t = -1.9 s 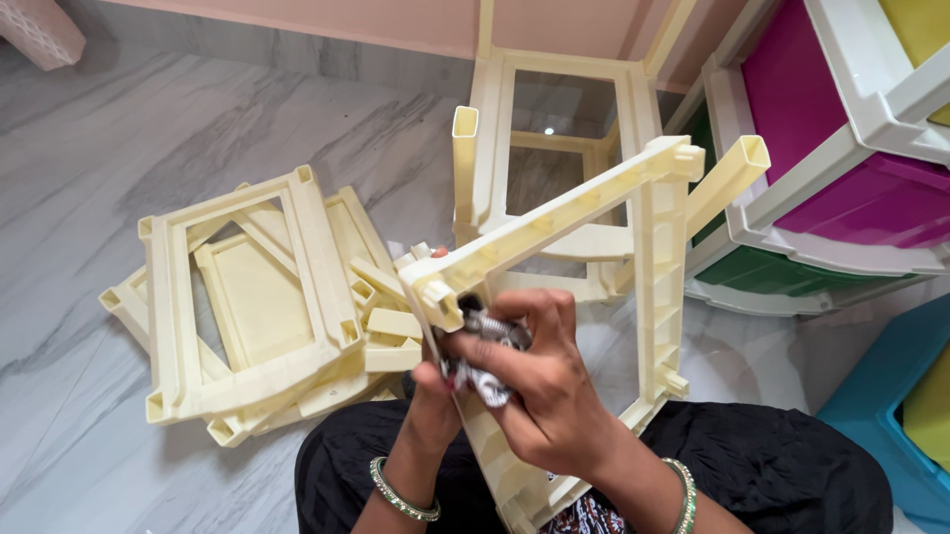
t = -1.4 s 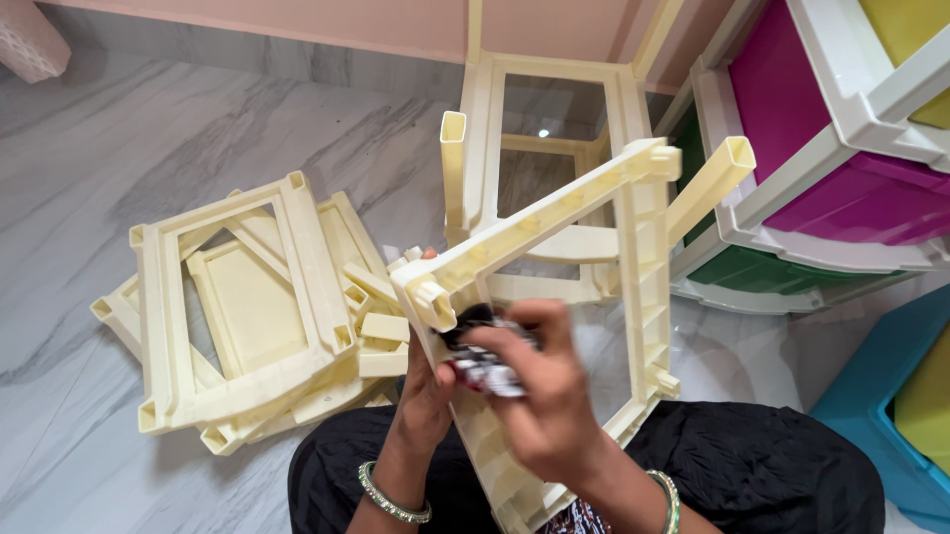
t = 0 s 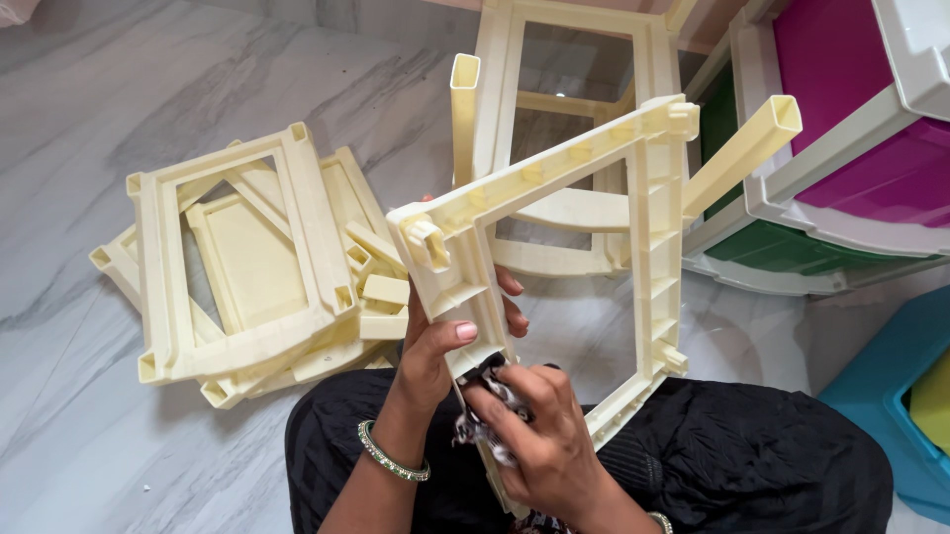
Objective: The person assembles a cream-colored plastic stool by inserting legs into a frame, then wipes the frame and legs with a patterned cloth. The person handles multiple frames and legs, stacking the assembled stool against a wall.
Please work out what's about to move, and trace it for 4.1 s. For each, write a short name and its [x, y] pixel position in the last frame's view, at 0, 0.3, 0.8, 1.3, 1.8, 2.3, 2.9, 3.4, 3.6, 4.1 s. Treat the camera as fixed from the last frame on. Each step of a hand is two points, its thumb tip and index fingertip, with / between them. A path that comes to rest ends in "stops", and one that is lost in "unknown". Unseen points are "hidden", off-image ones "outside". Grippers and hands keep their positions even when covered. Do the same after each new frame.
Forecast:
cream plastic rectangular frame: [555, 289] [545, 294] [548, 294] [544, 293] [543, 292] [547, 291] [529, 290] [524, 269] [524, 267] [524, 258]
black, white and red patterned cloth: [490, 408] [485, 431] [549, 420] [506, 443] [511, 452] [517, 491] [636, 440] [577, 482] [574, 486] [609, 449]
left hand: [463, 329]/[452, 220] [461, 331]/[434, 212] [455, 346]/[424, 212] [455, 334]/[467, 243] [454, 336]/[469, 242] [453, 339]/[452, 231] [438, 329]/[448, 237] [419, 320]/[437, 241] [420, 320]/[435, 240] [407, 317]/[434, 254]
right hand: [499, 431]/[486, 385] [487, 449]/[476, 399] [558, 448]/[522, 412] [495, 475]/[496, 426] [509, 480]/[496, 441] [531, 516]/[522, 476] [660, 437]/[656, 417] [574, 500]/[576, 455] [577, 511]/[572, 467] [619, 467]/[618, 423]

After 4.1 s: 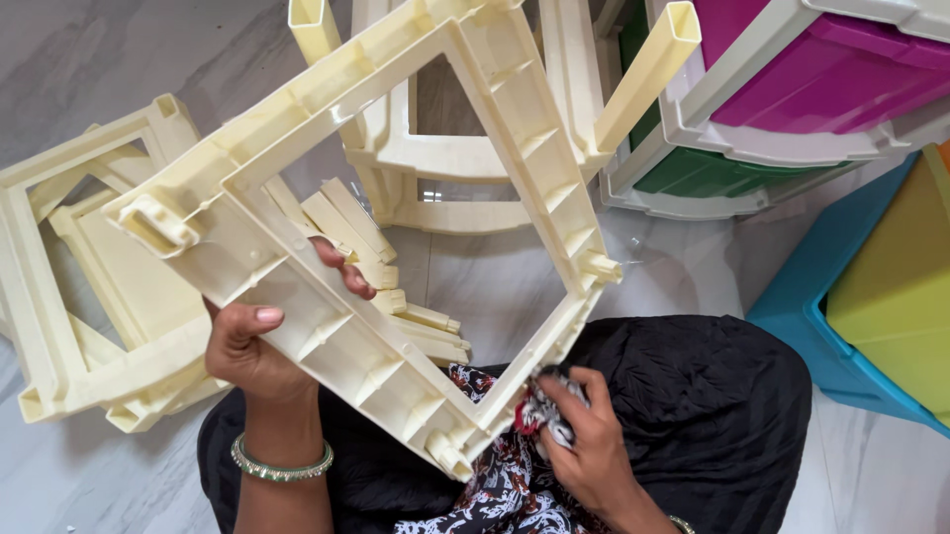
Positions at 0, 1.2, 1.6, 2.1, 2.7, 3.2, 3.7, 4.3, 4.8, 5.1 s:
cream plastic rectangular frame: [408, 225] [396, 214] [399, 228] [405, 224] [393, 223] [390, 220] [392, 226] [401, 230] [392, 236] [330, 202]
black, white and red patterned cloth: [543, 408] [538, 416] [568, 403] [562, 403] [571, 394] [575, 390] [580, 388] [600, 375] [595, 374] [543, 370]
left hand: [271, 314]/[304, 236] [266, 313]/[283, 228] [278, 317]/[258, 213] [263, 313]/[284, 228] [249, 317]/[271, 232] [257, 317]/[268, 229] [242, 324]/[275, 240] [255, 321]/[282, 242] [242, 330]/[265, 244] [209, 339]/[221, 239]
right hand: [555, 423]/[550, 380] [546, 439]/[527, 381] [577, 401]/[566, 360] [571, 405]/[554, 357] [583, 395]/[564, 338] [593, 382]/[587, 344] [595, 378]/[589, 327] [616, 362]/[614, 319] [611, 360]/[607, 329] [549, 400]/[584, 348]

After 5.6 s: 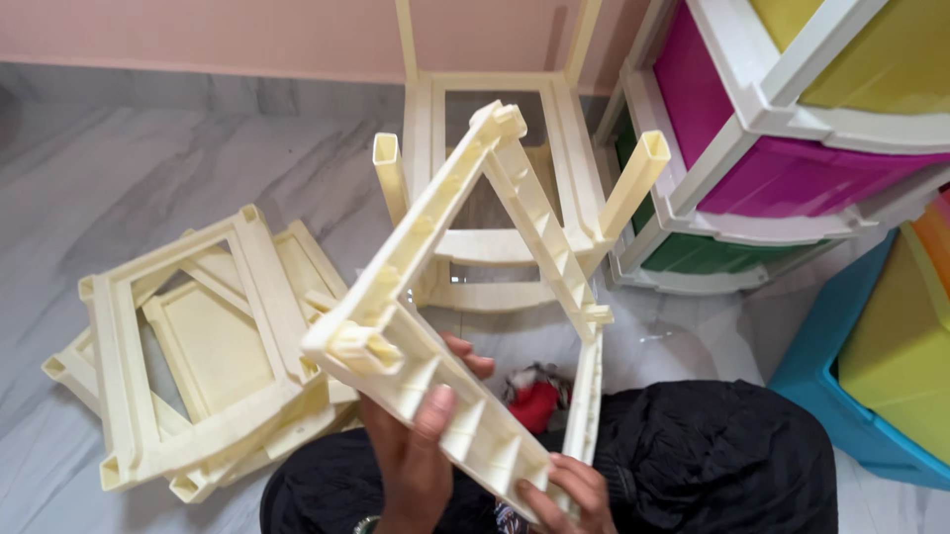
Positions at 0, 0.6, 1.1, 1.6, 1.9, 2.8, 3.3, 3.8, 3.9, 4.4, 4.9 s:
cream plastic rectangular frame: [482, 304] [663, 166] [554, 17] [537, 36] [538, 31] outside outside [525, 42] [529, 49] [530, 61] [532, 65]
left hand: [450, 394]/[419, 319] [500, 358]/[448, 266] [470, 153]/[414, 106] [475, 84]/[431, 54] [468, 54]/[428, 47] outside/[428, 0] [406, 3]/[409, 36] [428, 105]/[410, 66] [424, 110]/[408, 74] [400, 115]/[396, 85] [428, 176]/[407, 83]
right hand: [522, 507]/[527, 486] [808, 381]/[802, 303] [739, 68]/[707, 55] [718, 70]/[688, 81] [730, 51]/[702, 68] outside/[705, 26] [709, 18]/[678, 38] [673, 86]/[656, 85] [675, 89]/[657, 87] [675, 96]/[658, 91] [673, 98]/[660, 93]

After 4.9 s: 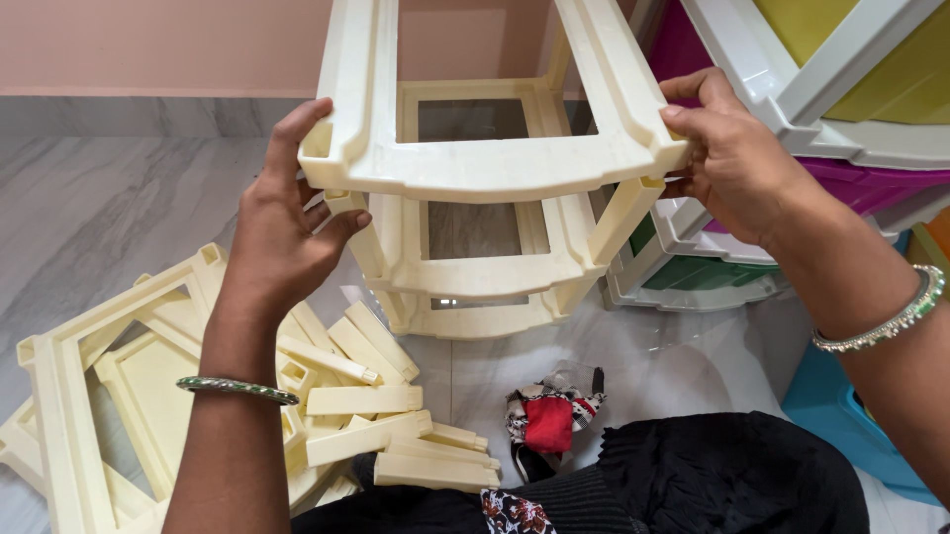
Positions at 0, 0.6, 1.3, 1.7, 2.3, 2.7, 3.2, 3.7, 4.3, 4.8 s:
cream plastic rectangular frame: [490, 74] [483, 76] [480, 60] [483, 82] [479, 87] [489, 95] [499, 88] [473, 64] [480, 78] [476, 69]
left hand: [371, 218]/[329, 106] [374, 203]/[328, 112] [301, 64]/outside [385, 115]/[352, 54] [389, 153]/[358, 79] [385, 147]/[351, 76] [384, 139]/[344, 68] [399, 136]/[323, 81] [377, 106]/[336, 64] [424, 190]/[354, 132]
right hand: [670, 106]/[653, 98] [663, 131]/[649, 114] [739, 37]/[752, 1] [565, 123]/[584, 66] outside outside outside [466, 72]/[490, 11] [611, 110]/[634, 58] [590, 204]/[647, 117]

